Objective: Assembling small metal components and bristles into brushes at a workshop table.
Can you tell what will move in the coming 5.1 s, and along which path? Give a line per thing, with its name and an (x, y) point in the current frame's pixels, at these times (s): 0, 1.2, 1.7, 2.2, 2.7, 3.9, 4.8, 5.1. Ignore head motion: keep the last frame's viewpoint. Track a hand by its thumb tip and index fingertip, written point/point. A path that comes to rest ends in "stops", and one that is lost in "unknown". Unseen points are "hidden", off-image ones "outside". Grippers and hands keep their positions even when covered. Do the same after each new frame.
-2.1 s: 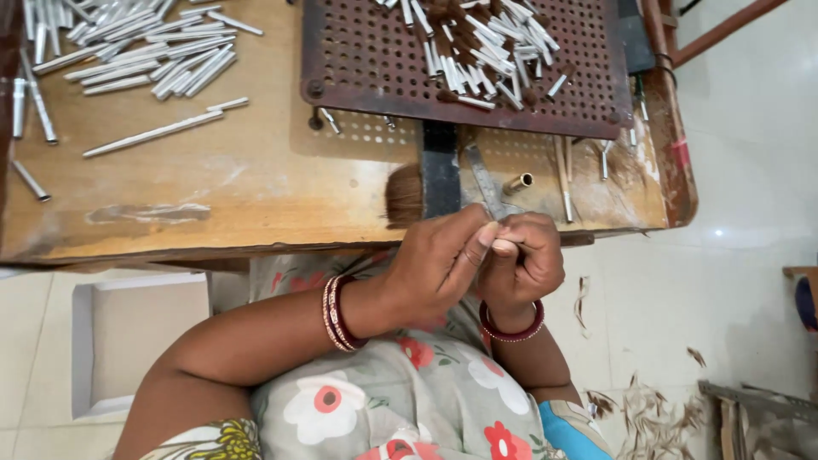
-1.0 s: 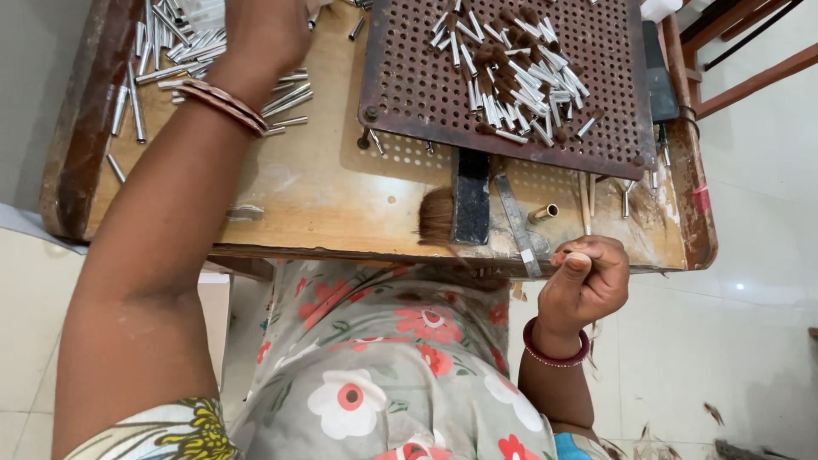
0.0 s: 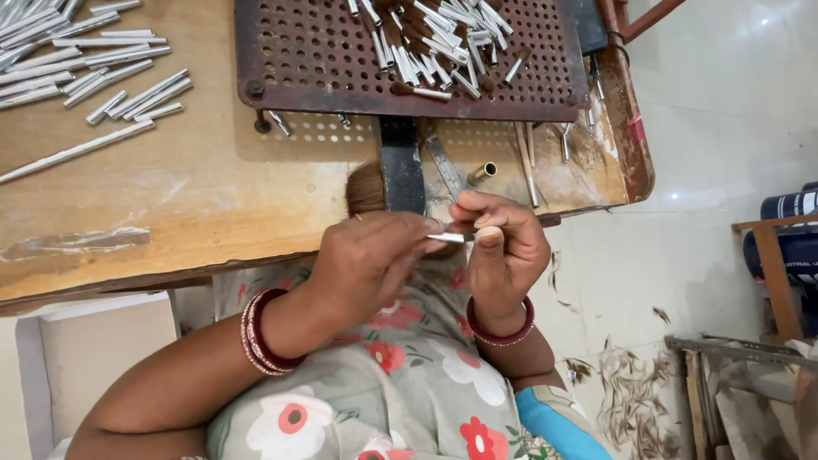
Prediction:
short silver ferrule: (446, 238) (428, 239) (426, 241) (434, 253) (420, 214) (370, 185) (426, 239) (429, 257)
tuft of brown bristles: (469, 238) (460, 241) (456, 242) hidden hidden hidden (420, 231) (424, 233)
thin wooden stick with metal tip: (527, 164) (527, 164) (527, 164) (527, 164) (527, 164) (428, 225) (509, 161) (509, 161)
left hand: (428, 252)/(435, 234) (403, 243)/(415, 227) (413, 249)/(415, 230) (403, 258)/(412, 238) (410, 225)/(413, 213) (364, 193)/(368, 190) (429, 255)/(423, 237) (406, 239)/(410, 238)
right hand: (490, 235)/(484, 219) (445, 297)/(466, 219) (460, 316)/(467, 213) (451, 260)/(454, 235) (444, 229)/(451, 213) (462, 250)/(471, 240) (434, 271)/(443, 237) (429, 269)/(436, 249)

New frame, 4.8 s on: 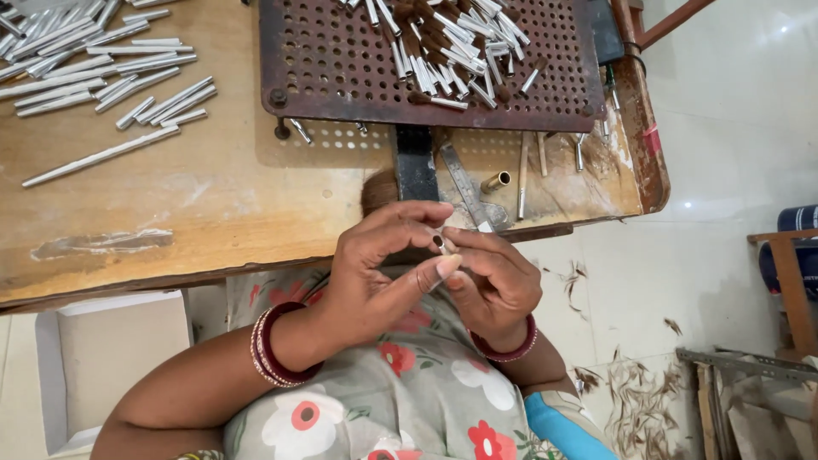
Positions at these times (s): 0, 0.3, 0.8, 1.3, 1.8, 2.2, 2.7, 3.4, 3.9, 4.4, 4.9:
short silver ferrule: (442, 247) (445, 265) (441, 271) (482, 263) (514, 256) (503, 260) (530, 133) (510, 59) stops
tuft of brown bristles: (437, 239) (441, 240) (446, 243) (451, 245) (506, 235) (495, 242) (521, 120) (520, 32) stops
tuft of brown bristles: hidden hidden hidden hidden hidden hidden hidden hidden hidden (431, 210) (456, 242)
left hand: (447, 262)/(441, 244) (425, 246)/(428, 245) (415, 236)/(419, 245) (449, 272)/(440, 269) (459, 303)/(452, 275) (453, 290)/(455, 260) (395, 204)/(392, 185) (396, 203)/(380, 156) (373, 225)/(367, 197) (385, 222)/(371, 203) (447, 242)/(440, 243)
right hand: (450, 278)/(459, 244) (445, 276)/(452, 257) (443, 288)/(455, 269) (439, 300)/(451, 286) (513, 257)/(522, 250) (508, 262)/(509, 253) (532, 158)/(536, 141) (410, 220)/(417, 205) (388, 207)/(392, 202) (438, 211)/(446, 202) (452, 256)/(453, 229)

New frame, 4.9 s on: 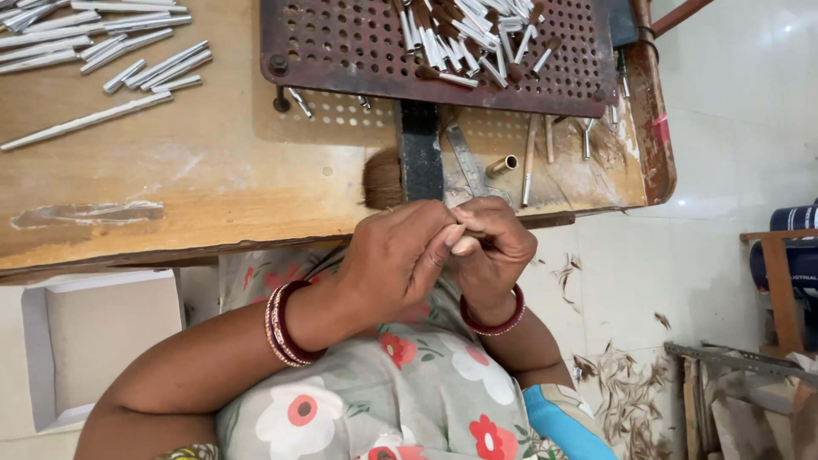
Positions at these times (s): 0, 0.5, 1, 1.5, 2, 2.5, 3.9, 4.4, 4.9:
tuft of brown bristles: (463, 230) (518, 162) hidden hidden hidden hidden (496, 216) (510, 209) (524, 202)
small brass cylinder cup: (502, 166) (504, 164) (507, 162) (509, 159) (520, 165) (515, 156) (501, 163) stops
left hand: (454, 229)/(446, 231) (498, 181)/(518, 119) (491, 172)/(521, 128) (460, 164)/(454, 132) (387, 153)/(374, 141) (384, 155)/(371, 142) (488, 212)/(476, 226) (477, 231)/(468, 235) outside
right hand: (457, 244)/(458, 216) (536, 159)/(532, 158) (515, 163)/(520, 158) (500, 170)/(538, 143) (494, 168)/(514, 162) (491, 164)/(511, 159) (522, 230)/(511, 214) (482, 231)/(490, 222) (540, 216)/(541, 202)

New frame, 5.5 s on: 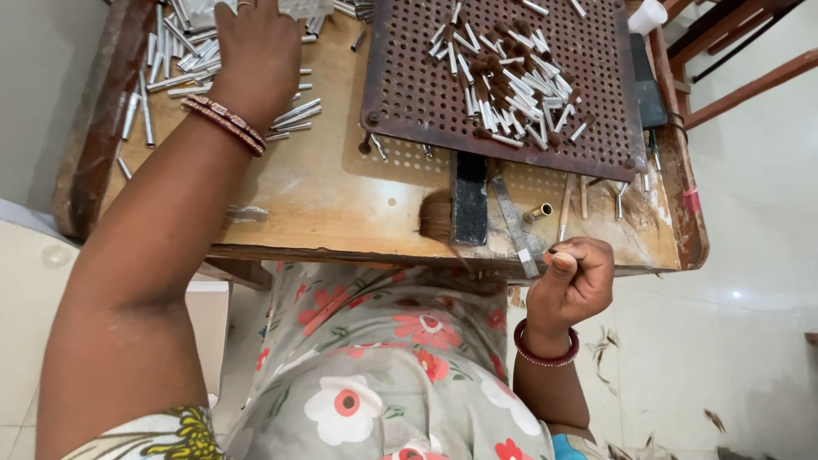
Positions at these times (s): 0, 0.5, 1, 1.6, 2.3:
tuft of brown bristles: (553, 250) (526, 268) (526, 273) (533, 271) (529, 279)
left hand: (278, 48)/(285, 38) (488, 265)/(501, 248) (489, 270)/(506, 254) (487, 265)/(499, 251) (495, 278)/(504, 263)
right hand: (563, 260)/(564, 253) (551, 276)/(540, 265) (542, 279)/(537, 269) (508, 308)/(532, 250) (510, 326)/(539, 254)

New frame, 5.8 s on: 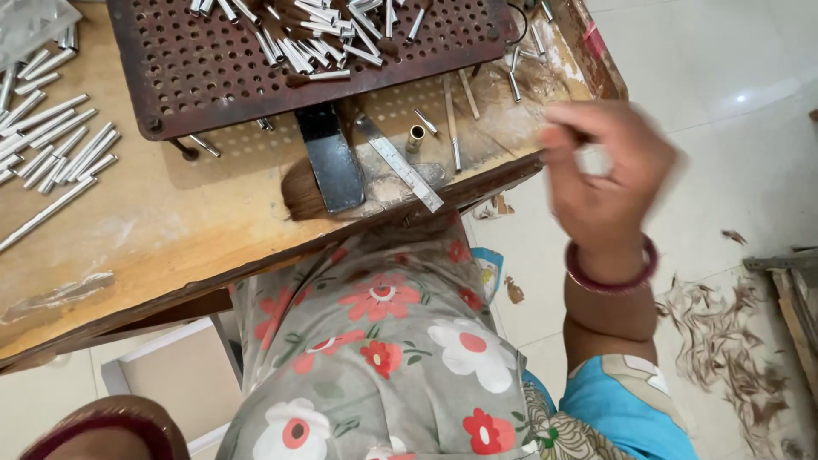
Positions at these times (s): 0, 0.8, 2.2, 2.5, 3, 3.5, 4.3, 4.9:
short silver ferrule: (426, 121) (426, 121) (319, 196) (316, 194) (313, 205) (385, 242) (383, 255) (437, 257)
tuft of brown bristles: hidden hidden hidden hidden (275, 195) (361, 234) (396, 237) (419, 238)
thin wooden stick with metal tip: (451, 123) (500, 118) (406, 224) (388, 224) (457, 178) (449, 137) stops
left hand: (104, 442)/(101, 399) (239, 187)/(221, 179) (306, 205)/(313, 199) (297, 202)/(303, 199) (301, 214)/(305, 213) (355, 253)/(363, 235) (339, 241)/(351, 240) (400, 269)/(399, 240)
right hand: (558, 138)/(562, 129) (512, 148)/(526, 146) (411, 234)/(409, 199) (408, 235)/(406, 218) (480, 196)/(484, 184) (393, 259)/(403, 227) (383, 269)/(398, 248) (427, 267)/(445, 247)

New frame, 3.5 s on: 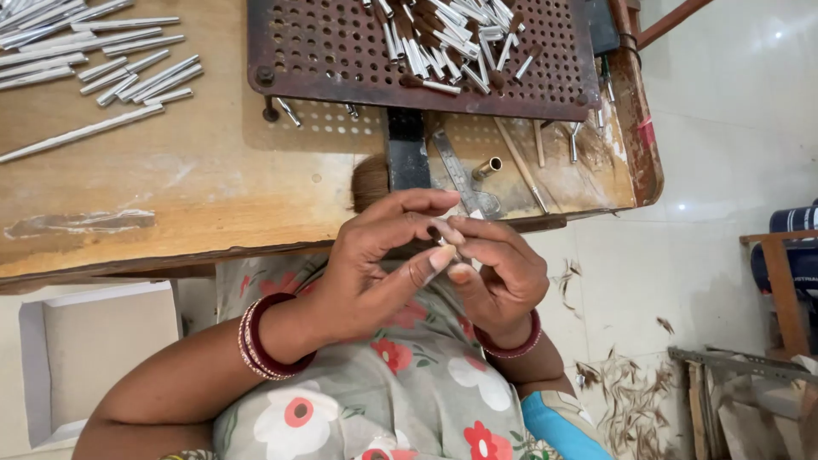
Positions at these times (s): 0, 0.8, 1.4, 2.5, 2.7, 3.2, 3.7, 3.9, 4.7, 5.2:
short silver ferrule: (450, 245) (443, 257) (479, 271) (464, 248) (461, 243) (422, 208) (384, 174) (370, 161) stops
tuft of brown bristles: (435, 233) (455, 242) (468, 248) (457, 234) (455, 231) (408, 205) (362, 181) (344, 172) stops
tuft of brown bristles: hidden hidden hidden hidden hidden hidden hidden hidden (429, 222) (454, 224)
left hand: (438, 250)/(445, 234) (417, 234)/(424, 235) (457, 275)/(458, 246) (470, 261)/(463, 263) (448, 244)/(444, 233) (383, 223)/(384, 177) (369, 181)/(351, 139) (347, 193)/(338, 158) (404, 226)/(390, 214) (439, 223)/(429, 229)
right hand: (458, 264)/(465, 235) (443, 271)/(455, 254) (472, 278)/(490, 263) (463, 284)/(476, 279) (453, 260)/(461, 243) (428, 192)/(439, 171) (390, 206)/(392, 186) (379, 202)/(380, 195) (439, 226)/(448, 213) (473, 237)/(475, 222)

